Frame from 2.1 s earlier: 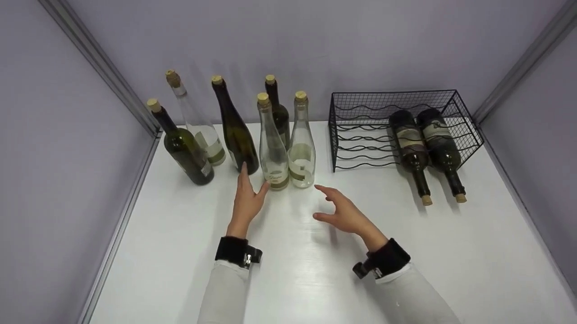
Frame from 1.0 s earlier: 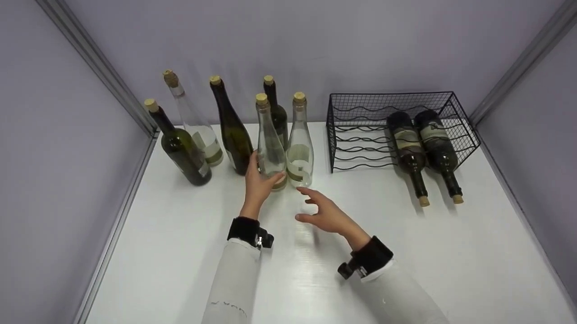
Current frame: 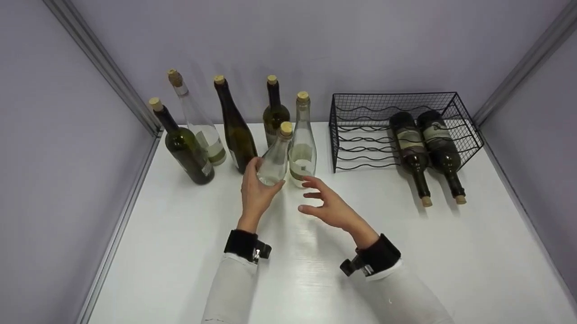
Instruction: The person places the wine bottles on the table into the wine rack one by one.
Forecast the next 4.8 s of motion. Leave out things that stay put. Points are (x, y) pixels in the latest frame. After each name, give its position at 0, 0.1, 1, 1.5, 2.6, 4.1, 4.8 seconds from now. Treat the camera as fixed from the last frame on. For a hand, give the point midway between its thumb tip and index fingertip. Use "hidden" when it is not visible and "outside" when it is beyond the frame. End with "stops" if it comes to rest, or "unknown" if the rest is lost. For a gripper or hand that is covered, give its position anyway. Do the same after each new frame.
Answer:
clear glass wine bottle with cork: (275, 161) (277, 163) (280, 179) (283, 187) (291, 194) (333, 203) (357, 201)
left hand: (273, 168) (273, 169) (268, 176) (273, 180) (280, 189) (286, 191) unknown
right hand: (301, 190) (301, 189) (328, 179) (323, 200) (324, 207) (371, 215) (396, 218)

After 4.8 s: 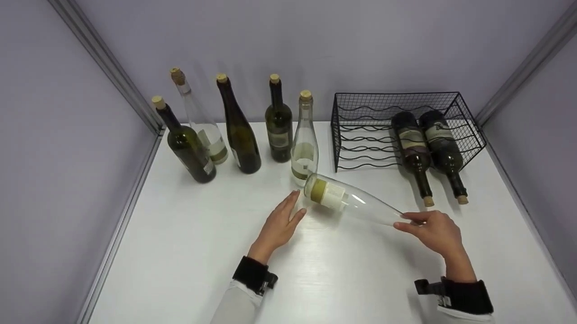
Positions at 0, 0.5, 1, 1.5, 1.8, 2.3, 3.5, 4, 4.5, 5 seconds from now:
clear glass wine bottle with cork: (359, 201) (374, 191) (384, 186) (391, 180) (392, 177) (390, 172) (387, 161) (382, 157) stops
right hand: (398, 217) (411, 214) (422, 213) (424, 210) (422, 208) (413, 206) (398, 189) (394, 182) stops

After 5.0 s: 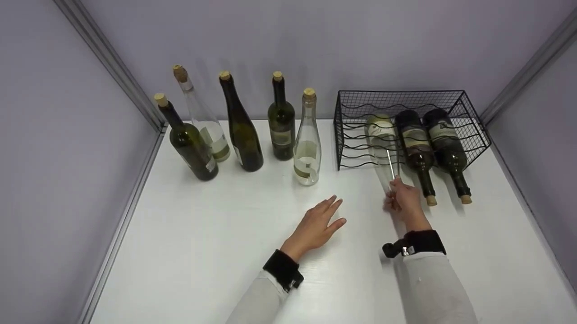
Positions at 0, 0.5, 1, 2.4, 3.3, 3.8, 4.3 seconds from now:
right hand: (393, 179) (391, 179) (392, 180) (389, 177) (339, 189) (316, 195) (305, 195)

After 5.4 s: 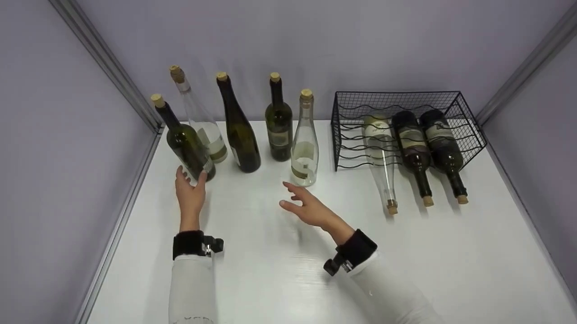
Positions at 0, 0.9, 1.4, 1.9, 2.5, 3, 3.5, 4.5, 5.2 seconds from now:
dark green wine bottle with cork: (187, 145) (186, 144) (188, 148) (193, 152) (209, 156) (233, 168) (245, 180) (261, 192) (273, 199)
left hand: (194, 168) (190, 145) (192, 148) (197, 153) (211, 158) (232, 168) (247, 179) (264, 190) (274, 197)
right hand: (283, 191) (280, 191) (281, 191) (280, 190) (282, 186) (285, 178) (290, 172) (289, 203) (301, 208)

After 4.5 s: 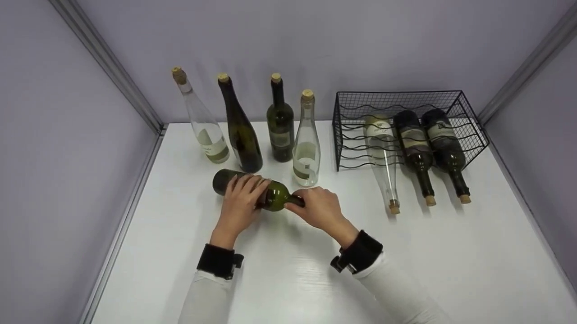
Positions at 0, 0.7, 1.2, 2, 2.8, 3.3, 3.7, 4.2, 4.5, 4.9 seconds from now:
dark green wine bottle with cork: (263, 193) (275, 200) (290, 200) (320, 201) (353, 208) (365, 202) (376, 197) (384, 189) (384, 186) (380, 178)
left hand: (266, 190) (276, 197) (274, 194) (272, 191) (290, 200) (303, 205) (311, 208) unknown
right hand: (291, 204) (303, 209) (317, 209) (348, 212) (384, 219) (394, 217) (404, 213) (411, 212) (409, 207) (401, 202)

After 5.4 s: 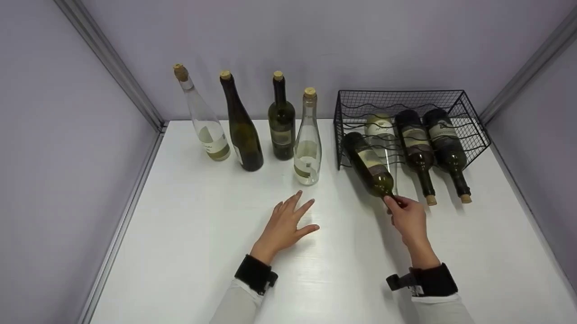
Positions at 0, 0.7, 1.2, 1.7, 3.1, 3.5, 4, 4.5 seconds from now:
dark green wine bottle with cork: (373, 170) (365, 160) (359, 153) (358, 150) stops
left hand: (316, 212) (333, 205) unknown
right hand: (385, 196) (372, 185) (364, 176) (362, 173) stops

